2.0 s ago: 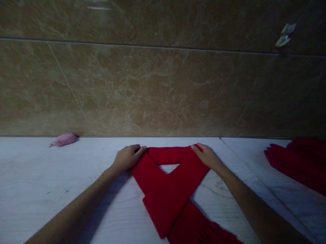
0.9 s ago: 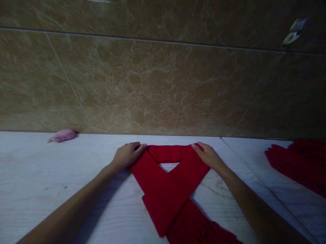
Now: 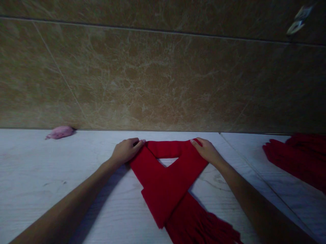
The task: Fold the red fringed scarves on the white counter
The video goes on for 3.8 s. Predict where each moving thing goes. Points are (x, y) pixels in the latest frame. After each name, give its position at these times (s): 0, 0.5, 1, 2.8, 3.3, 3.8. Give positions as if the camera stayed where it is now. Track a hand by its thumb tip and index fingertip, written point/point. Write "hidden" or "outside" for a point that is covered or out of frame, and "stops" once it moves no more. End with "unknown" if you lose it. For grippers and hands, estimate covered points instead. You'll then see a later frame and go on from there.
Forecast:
folded red fringed scarf: (167, 186) (167, 185) (167, 186) (177, 154) stops
long red fringed scarf: (310, 143) (310, 143) (310, 143) (310, 143) (310, 143) (321, 133)
right hand: (191, 140)/(193, 147) (191, 140)/(192, 147) (191, 140)/(193, 146) (211, 138)/(211, 128) outside outside

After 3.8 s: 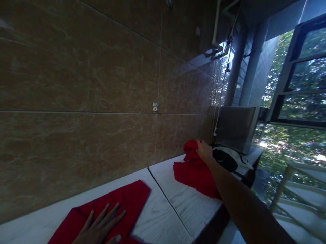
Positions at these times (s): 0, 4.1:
folded red fringed scarf: (110, 216) (103, 243)
right hand: (196, 149)/(194, 143) (131, 184)/(136, 183)

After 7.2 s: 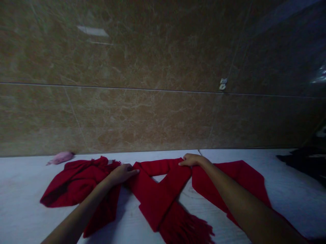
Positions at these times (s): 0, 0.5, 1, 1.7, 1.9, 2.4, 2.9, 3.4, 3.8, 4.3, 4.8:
folded red fringed scarf: (160, 195) (165, 200) hidden (290, 211) (270, 199) (285, 198) (285, 198) (285, 198) (264, 200) (242, 196) (243, 192)
right hand: (177, 166)/(184, 164) (177, 169)/(177, 164) outside (241, 157)/(243, 161) (239, 158)/(240, 162) (251, 156)/(250, 156) outside/(274, 208) outside/(277, 225) (260, 161)/(255, 163) (240, 155)/(241, 162) (234, 153)/(240, 161)

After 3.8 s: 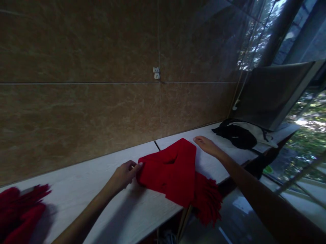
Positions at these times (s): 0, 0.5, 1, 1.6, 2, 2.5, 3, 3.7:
folded red fringed scarf: (176, 175) (172, 175) (172, 171) (172, 172) (171, 168) (170, 167) (170, 167) (172, 170)
left hand: (142, 163)/(137, 171) (145, 155)/(143, 161) (147, 155)/(144, 164) (146, 156)/(142, 164) (175, 194)/(192, 179) (181, 189)/(193, 177) (182, 189)/(192, 176) unknown
right hand: (193, 139)/(192, 142) (183, 137)/(185, 143) (179, 137)/(184, 142) (178, 137)/(182, 140) (181, 137)/(185, 143) (181, 138)/(184, 141) (194, 173)/(195, 177) (225, 208)/(234, 208)

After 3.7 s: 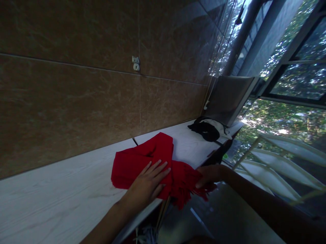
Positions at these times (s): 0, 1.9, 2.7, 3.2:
folded red fringed scarf: (153, 166) (171, 155) (185, 143) (185, 143)
stack of folded red scarves: hidden (173, 167) (186, 150) (186, 150)
right hand: (199, 191)/(205, 190) (176, 132)/(174, 137) unknown

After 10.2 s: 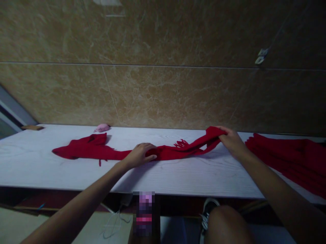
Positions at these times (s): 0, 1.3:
long red fringed scarf: (163, 152) (173, 154)
left hand: (155, 154)/(156, 149) (146, 137)/(146, 142)

